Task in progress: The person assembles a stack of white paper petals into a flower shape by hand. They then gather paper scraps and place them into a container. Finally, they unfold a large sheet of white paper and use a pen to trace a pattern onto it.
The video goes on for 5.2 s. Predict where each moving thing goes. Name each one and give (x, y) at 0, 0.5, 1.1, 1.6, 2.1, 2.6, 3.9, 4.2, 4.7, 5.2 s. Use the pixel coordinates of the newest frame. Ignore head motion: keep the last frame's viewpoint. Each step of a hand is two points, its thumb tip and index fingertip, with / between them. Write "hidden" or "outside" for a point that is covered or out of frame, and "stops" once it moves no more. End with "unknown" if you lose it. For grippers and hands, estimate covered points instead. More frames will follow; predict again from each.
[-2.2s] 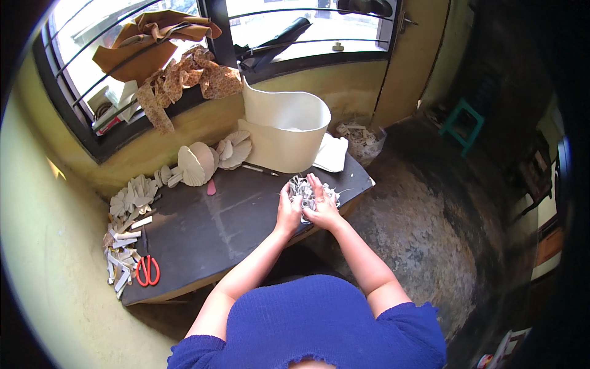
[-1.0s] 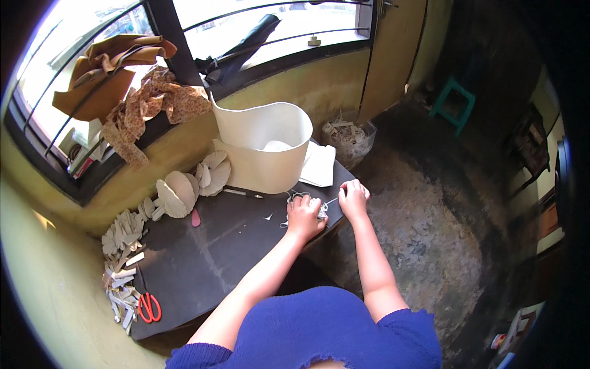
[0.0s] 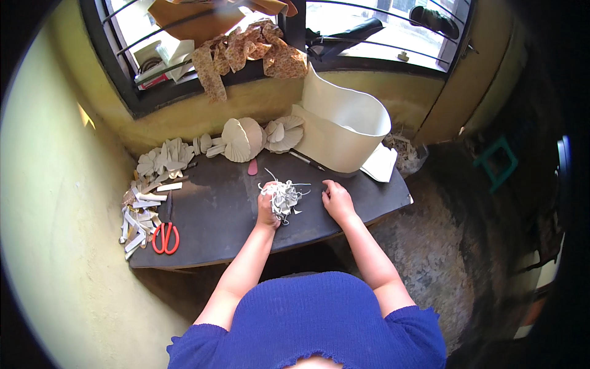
bundle of white paper scraps: (284, 197) (282, 200) (267, 192) (261, 186) (262, 208) (265, 205) (289, 205) (292, 202) (307, 203) (308, 202)
left hand: (271, 189)/(278, 182) (267, 190)/(277, 183) (248, 190)/(267, 182) (244, 186)/(262, 182) (242, 199)/(256, 190) (244, 196)/(254, 186) (274, 189)/(289, 178) (273, 193)/(290, 179) (291, 196)/(300, 180) (304, 197)/(302, 183)
right hand: (324, 193)/(325, 187) (313, 191)/(312, 183) (272, 222)/(267, 201) (267, 229)/(258, 199) (303, 193)/(295, 186) (288, 209)/(281, 222) (281, 209)/(295, 186) (289, 199)/(297, 181) (307, 192)/(300, 195) (310, 194)/(309, 184)

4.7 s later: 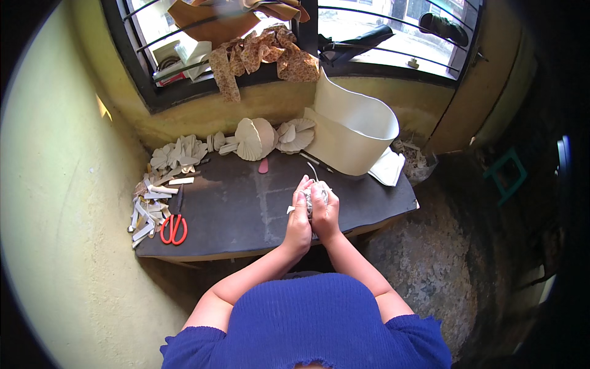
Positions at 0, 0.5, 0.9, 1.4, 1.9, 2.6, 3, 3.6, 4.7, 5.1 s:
bundle of white paper scraps: (312, 198) (313, 199) (306, 203) (311, 205) (352, 211) (439, 148) (424, 147) hidden hidden hidden
large long white sheet: (352, 132) (352, 132) (352, 132) (352, 132) (352, 132) (352, 132) (352, 132) (348, 131) (353, 166) (375, 188)
fanned stack of white petals: (295, 136) (295, 136) (295, 136) (295, 136) (295, 136) (295, 136) (295, 136) (295, 136) (286, 122) (291, 115)
left hand: (298, 193)/(307, 179) (310, 194)/(309, 182) (291, 191)/(305, 185) (293, 191)/(312, 184) (330, 197)/(349, 203) (356, 193)/(367, 196) (339, 198)/(351, 199) (310, 187)/(319, 185) (294, 134)/(293, 131) (295, 135)/(300, 136)
right hand: (313, 189)/(307, 193) (316, 192)/(316, 183) (324, 192)/(327, 174) (325, 203)/(319, 195) (362, 212)/(360, 203) (434, 156)/(438, 161) (399, 160)/(404, 155) (389, 135)/(380, 133) (434, 180)/(435, 167) (434, 189)/(446, 177)

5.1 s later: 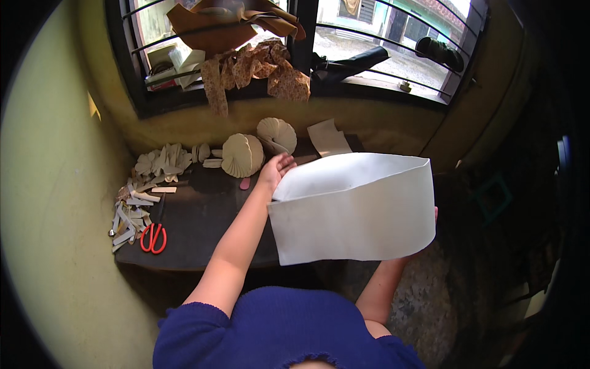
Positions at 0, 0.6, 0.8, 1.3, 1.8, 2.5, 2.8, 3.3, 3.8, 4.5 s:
large long white sheet: (355, 212) (313, 231) (298, 231) (294, 233) (287, 231) (290, 230) (324, 198) (303, 227) (307, 245) (278, 241)
left hand: (280, 154)/(285, 155) (255, 224)/(252, 209) (244, 231)/(235, 212) (242, 233)/(233, 213) (243, 233)/(233, 212) (242, 232)/(233, 211) (231, 229)/(225, 210) (193, 243)/(189, 223) (177, 241)/(182, 226) (159, 228)/(163, 230)
right hand: (415, 217)/(427, 206) (388, 215)/(396, 204) (344, 242)/(362, 228) (336, 242)/(343, 232) (347, 218)/(343, 217) (351, 215)/(347, 224) (415, 217)/(404, 217) (392, 234)/(391, 233) (409, 234)/(415, 227) (413, 222)/(413, 226)

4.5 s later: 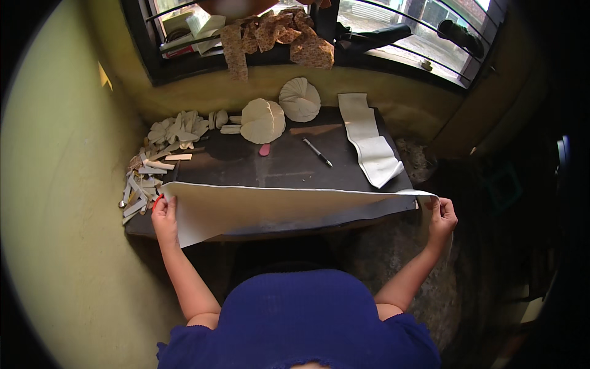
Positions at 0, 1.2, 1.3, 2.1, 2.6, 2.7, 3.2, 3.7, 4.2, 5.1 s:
large long white sheet: (300, 208) (314, 202) stops
narrow creased white strip: (369, 142) (369, 140) (369, 141) (378, 133) (379, 141) (382, 141) (378, 139) stops
pen: (318, 152) (318, 152) (318, 152) (318, 152) (318, 152) (318, 152) (320, 153) (314, 152) (347, 149) (355, 155)
left hand: (172, 196)/(176, 198) (227, 192)/(211, 170) (239, 196)/(224, 173) unknown
right hand: (434, 197)/(434, 201) (387, 168)/(392, 179) (387, 168)/(391, 180) (406, 158)/(406, 160) (411, 165)/(419, 164) (411, 167)/(417, 166) (325, 164)/(329, 154) (325, 162)/(327, 157) (335, 156)/(339, 155) (344, 153)/(343, 160)

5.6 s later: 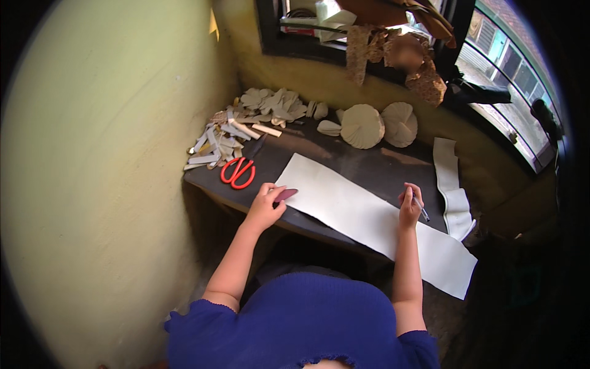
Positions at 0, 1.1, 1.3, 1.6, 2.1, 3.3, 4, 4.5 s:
pen: (418, 203) (305, 210) (308, 210) (308, 209) (303, 200) (301, 209) (309, 207) (311, 203)
left hand: (282, 203)/(284, 187) (279, 207)/(277, 195) stops
right hand: (408, 188)/(404, 186) (290, 205)/(291, 192) (291, 204)/(292, 193) (290, 198)/(292, 192) (285, 191)/(284, 188) (285, 202)/(283, 190) (292, 193)/(287, 191) (294, 193)/(290, 190)

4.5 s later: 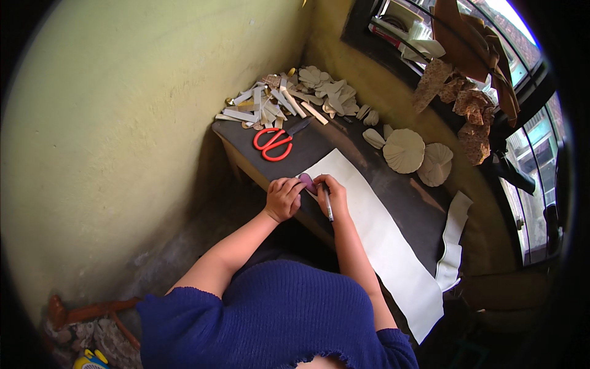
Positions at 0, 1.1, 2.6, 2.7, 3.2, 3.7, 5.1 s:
pen: (327, 200) (338, 191) (326, 168) (327, 166) (324, 168) stops
right hand: (320, 186)/(318, 182) (325, 175)/(324, 171) (312, 170)/(314, 170) (313, 171)/(315, 169) (311, 170)/(313, 165) stops

